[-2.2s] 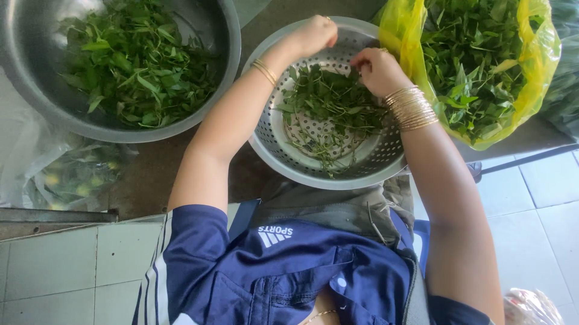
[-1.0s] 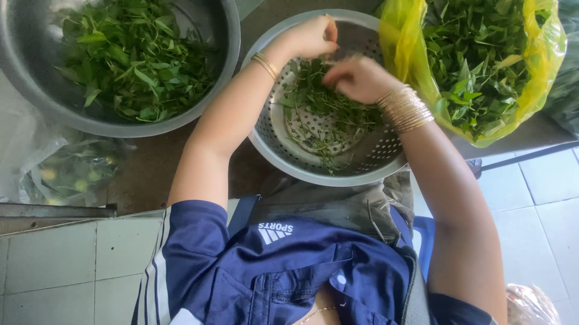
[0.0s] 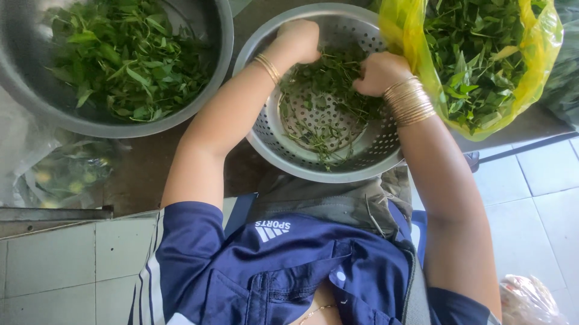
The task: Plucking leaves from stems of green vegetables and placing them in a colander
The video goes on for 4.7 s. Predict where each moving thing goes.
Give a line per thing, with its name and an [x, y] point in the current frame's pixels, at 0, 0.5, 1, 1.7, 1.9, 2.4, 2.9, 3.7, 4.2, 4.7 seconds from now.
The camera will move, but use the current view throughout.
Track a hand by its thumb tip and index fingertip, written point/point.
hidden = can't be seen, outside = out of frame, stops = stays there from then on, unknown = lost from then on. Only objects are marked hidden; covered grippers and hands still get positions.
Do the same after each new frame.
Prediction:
small clump of bare stems: [318, 144] [318, 144] [318, 144] [318, 144] [318, 144] [318, 144] [318, 144] [318, 144] [327, 149] [355, 128]
left hand: [322, 56]/[304, 54] [335, 63]/[334, 62] [339, 79]/[337, 78] [340, 75]/[340, 71] [345, 75]/[336, 71] [353, 33]/[341, 34] outside [328, 78]/[333, 62] [221, 26]/[233, 36] [293, 98]/[299, 99]
right hand: [353, 83]/[370, 86] [362, 105]/[359, 99] [365, 106]/[358, 100] [353, 81]/[348, 82] [350, 66]/[343, 66] [361, 57]/[350, 59] [375, 95]/[363, 96] [343, 74]/[341, 81] [314, 136]/[300, 136] [353, 110]/[338, 117]

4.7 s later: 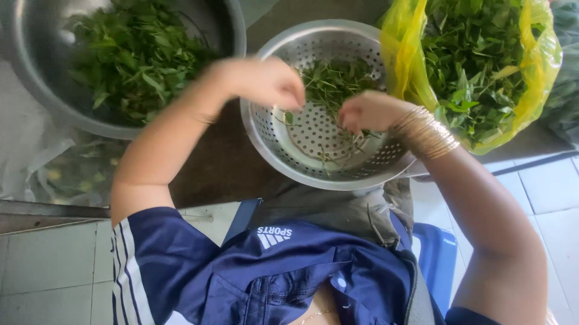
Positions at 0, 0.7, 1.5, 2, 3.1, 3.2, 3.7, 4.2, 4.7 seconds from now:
handful of leafy green stems: hidden hidden [469, 22] [463, 11] [328, 92] [326, 100] [324, 106] stops
left hand: [297, 107]/[303, 108] [405, 70]/[440, 72] [373, 95]/[400, 81] [366, 27]/[382, 24] [323, 100]/[317, 94] [332, 103]/[327, 85] [313, 65]/[312, 68] [325, 51]/[324, 58] [328, 61]/[334, 63]
right hand: [352, 120]/[338, 126] [460, 123]/[462, 70] [464, 21]/[471, 8] [497, 3]/outside [347, 68]/[344, 63] [342, 71]/[336, 69] [331, 72]/[337, 84] [329, 79]/[326, 82] [339, 72]/[340, 73]

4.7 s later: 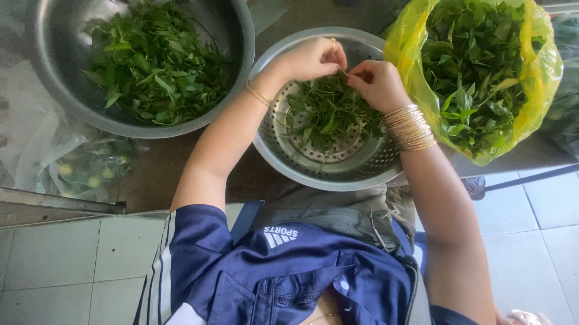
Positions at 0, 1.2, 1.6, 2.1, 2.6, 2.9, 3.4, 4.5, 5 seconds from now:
left hand: [337, 68]/[343, 69] [333, 42]/[331, 51] [343, 57]/[336, 62] [348, 68]/[345, 73] [342, 65]/[355, 67] [347, 73]/[336, 84] [337, 65]/[340, 80] [323, 135]/[310, 126] [324, 87]/[324, 91]
right hand: [347, 79]/[348, 80] [355, 65]/[359, 75] [367, 59]/[365, 70] [347, 71]/[350, 62] [350, 71]/[350, 73] [357, 68]/[357, 70] [360, 69]/[361, 71] [338, 128]/[334, 129] [342, 114]/[343, 83]

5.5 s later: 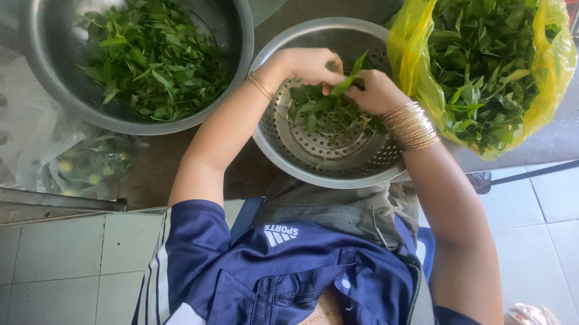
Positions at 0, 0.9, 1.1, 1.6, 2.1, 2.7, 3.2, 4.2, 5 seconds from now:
bunch of plucked green leaves: [338, 78] [324, 39] [329, 50] [331, 43] [338, 54] [329, 55] [326, 63] [334, 60] [332, 71]
left hand: [349, 84]/[336, 86] [339, 46]/[337, 47] [339, 62]/[339, 64] [344, 57]/[343, 62] [340, 54]/[356, 53] [357, 43]/[358, 56] [345, 54]/[353, 57] [352, 60]/[347, 65] [350, 62]/[348, 77]
right hand: [345, 89]/[356, 95] [358, 69]/[356, 84] [341, 102]/[338, 106] [363, 52]/[362, 58] [365, 55]/[364, 61] [363, 52]/[364, 53] [363, 59]/[357, 59] [348, 73]/[349, 74] [359, 64]/[355, 60]

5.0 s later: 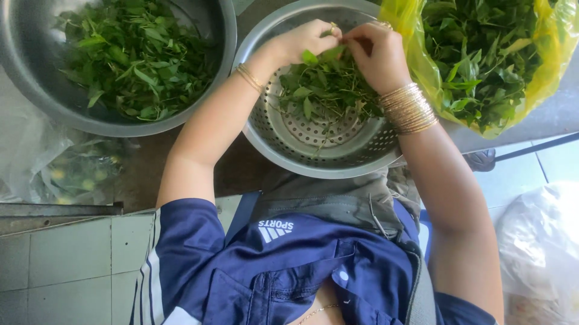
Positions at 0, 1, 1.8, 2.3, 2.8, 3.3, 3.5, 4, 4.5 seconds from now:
bunch of plucked green leaves: [321, 52] [294, 93] [306, 48] [311, 48] [318, 48] [304, 75] [296, 93] [314, 44] [313, 45]
left hand: [339, 41]/[338, 57] [305, 101]/[295, 79] [331, 30]/[314, 40] [339, 33]/[315, 42] [333, 37]/[333, 48] [305, 67]/[306, 71] [295, 85]/[295, 71] [329, 36]/[331, 38] [341, 39]/[336, 39]
right hand: [349, 42]/[344, 38] [350, 62]/[340, 56] [337, 48]/[335, 45] [343, 52]/[339, 50] [346, 48]/[347, 64] [353, 64]/[345, 52] [349, 66]/[343, 61] [354, 42]/[347, 44] [345, 47]/[338, 47]

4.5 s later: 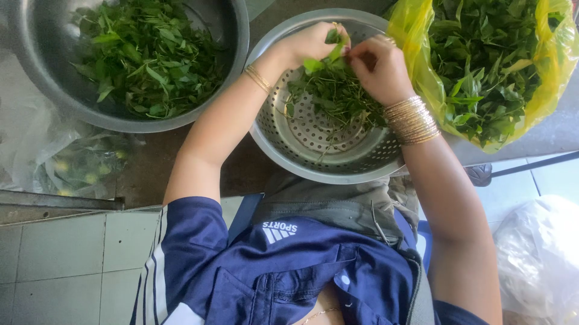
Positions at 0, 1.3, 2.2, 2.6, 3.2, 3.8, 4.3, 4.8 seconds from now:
bunch of plucked green leaves: [326, 54] [320, 48] [326, 49] [324, 55] [324, 47] [333, 48] [333, 50] [321, 67]
left hand: [353, 49]/[348, 50] [341, 38]/[339, 41] [349, 40]/[347, 38] [357, 46]/[361, 58] [337, 36]/[344, 44] [359, 53]/[337, 62] [346, 54]/[341, 58] [326, 71]/[327, 67]
right hand: [357, 58]/[350, 57] [361, 70]/[352, 68] [355, 61]/[354, 61] [359, 51]/[359, 50] [370, 89]/[354, 84] [359, 54]/[354, 52] [376, 50]/[368, 52] [367, 80]/[347, 82]

